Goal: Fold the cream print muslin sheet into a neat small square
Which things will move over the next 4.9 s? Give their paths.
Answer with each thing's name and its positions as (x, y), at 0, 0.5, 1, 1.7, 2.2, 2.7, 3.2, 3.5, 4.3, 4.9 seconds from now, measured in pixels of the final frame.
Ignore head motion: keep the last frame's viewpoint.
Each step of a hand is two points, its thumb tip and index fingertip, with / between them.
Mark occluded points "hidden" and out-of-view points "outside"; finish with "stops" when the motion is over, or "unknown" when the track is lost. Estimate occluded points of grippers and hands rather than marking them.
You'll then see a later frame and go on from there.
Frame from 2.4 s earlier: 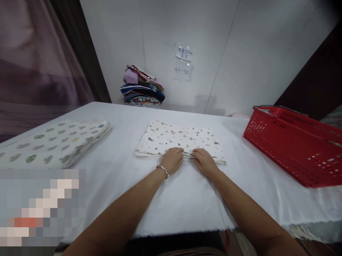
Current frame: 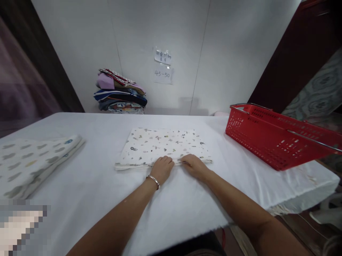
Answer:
cream print muslin sheet: (164, 147) (163, 146) (163, 147) (171, 148) (172, 148) (174, 149) stops
left hand: (171, 165)/(172, 166) (170, 164)/(173, 165) (170, 166)/(173, 167) (172, 166)/(172, 164) (153, 166)/(152, 168) (116, 163)/(113, 173) (120, 160)/(115, 165) (119, 168)/(112, 178) (122, 162)/(118, 168) (123, 149)/(117, 148)
right hand: (185, 163)/(182, 162) (205, 154)/(208, 155) (207, 154)/(209, 155) (175, 166)/(172, 166) stops

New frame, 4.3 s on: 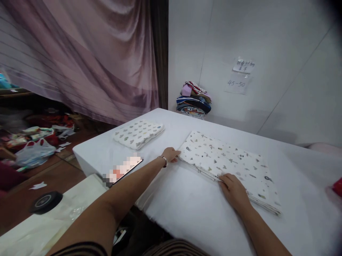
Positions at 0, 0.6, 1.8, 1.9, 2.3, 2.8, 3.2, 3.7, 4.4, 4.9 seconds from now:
cream print muslin sheet: (227, 164) (228, 162) (222, 159) (222, 158) (220, 158) (221, 157) (221, 157) (217, 156) (216, 155) (214, 156)
left hand: (181, 152)/(177, 155) (184, 142)/(180, 140) (178, 152)/(178, 149) (178, 152)/(178, 149) (176, 153)/(178, 150) (177, 154)/(178, 150) (177, 154)/(178, 150) (177, 153)/(178, 150) stops
right hand: (221, 181)/(218, 179) (222, 180)/(218, 178) (218, 174)/(215, 175) (214, 163)/(210, 162) (189, 142)/(192, 137) (191, 137)/(195, 133) (187, 135)/(192, 131) (180, 145)/(185, 139) (187, 160)/(189, 152) (259, 207)/(261, 193)

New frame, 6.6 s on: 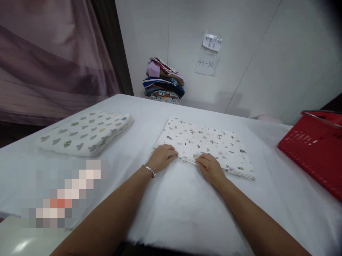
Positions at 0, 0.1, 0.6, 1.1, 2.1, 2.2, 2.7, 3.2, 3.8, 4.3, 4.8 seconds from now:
left hand: (177, 157)/(178, 156) (177, 156)/(179, 156) (177, 156)/(179, 157) (176, 156)/(178, 156) (177, 156)/(179, 156) (177, 156)/(179, 156) (177, 157)/(179, 156) (181, 155)/(181, 156) (191, 161)/(190, 162) (189, 162)/(189, 164) (190, 161)/(190, 162)

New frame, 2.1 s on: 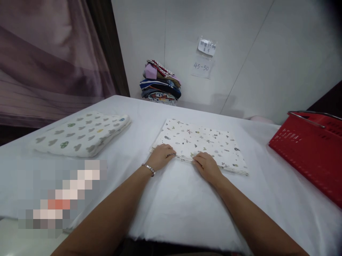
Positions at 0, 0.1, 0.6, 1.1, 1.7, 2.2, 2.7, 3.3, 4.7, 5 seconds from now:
left hand: (175, 155)/(177, 155) (175, 155)/(177, 155) (176, 156)/(177, 155) (179, 154)/(179, 155) (188, 159)/(188, 161) (187, 160)/(187, 163) (188, 159)/(188, 160) (178, 158)/(185, 155) (179, 158)/(181, 158) (178, 159)/(179, 158)

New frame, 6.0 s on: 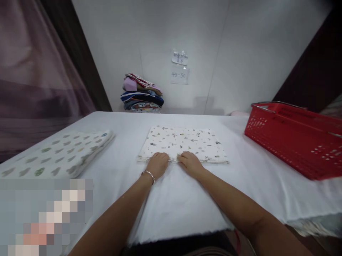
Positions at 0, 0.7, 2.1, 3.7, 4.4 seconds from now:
cream print muslin sheet: (183, 144) (179, 143) (185, 146) (189, 149) (181, 147)
left hand: (167, 161)/(168, 162) (168, 160)/(170, 161) (169, 163)/(171, 163) (143, 162)/(139, 155) (160, 146)/(155, 138)
right hand: (179, 162)/(178, 161) (217, 161)/(213, 159) (225, 159)/(228, 162) unknown

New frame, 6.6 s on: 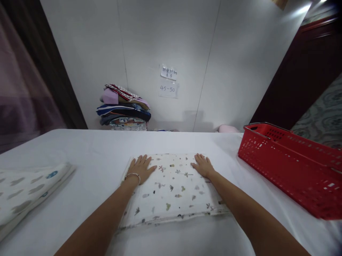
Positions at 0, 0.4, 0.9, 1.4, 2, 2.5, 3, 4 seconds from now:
cream print muslin sheet: (171, 187) (174, 185) (180, 186) (178, 189) (180, 196) (176, 188) (178, 185) (171, 190)
left hand: (155, 167)/(150, 158) (155, 167)/(150, 158) (156, 169)/(151, 160) (123, 178)/(121, 180) (120, 209)/(114, 207) (120, 208)/(114, 206) unknown
right hand: (191, 163)/(194, 155) (198, 163)/(202, 156) (195, 173)/(196, 163) unknown

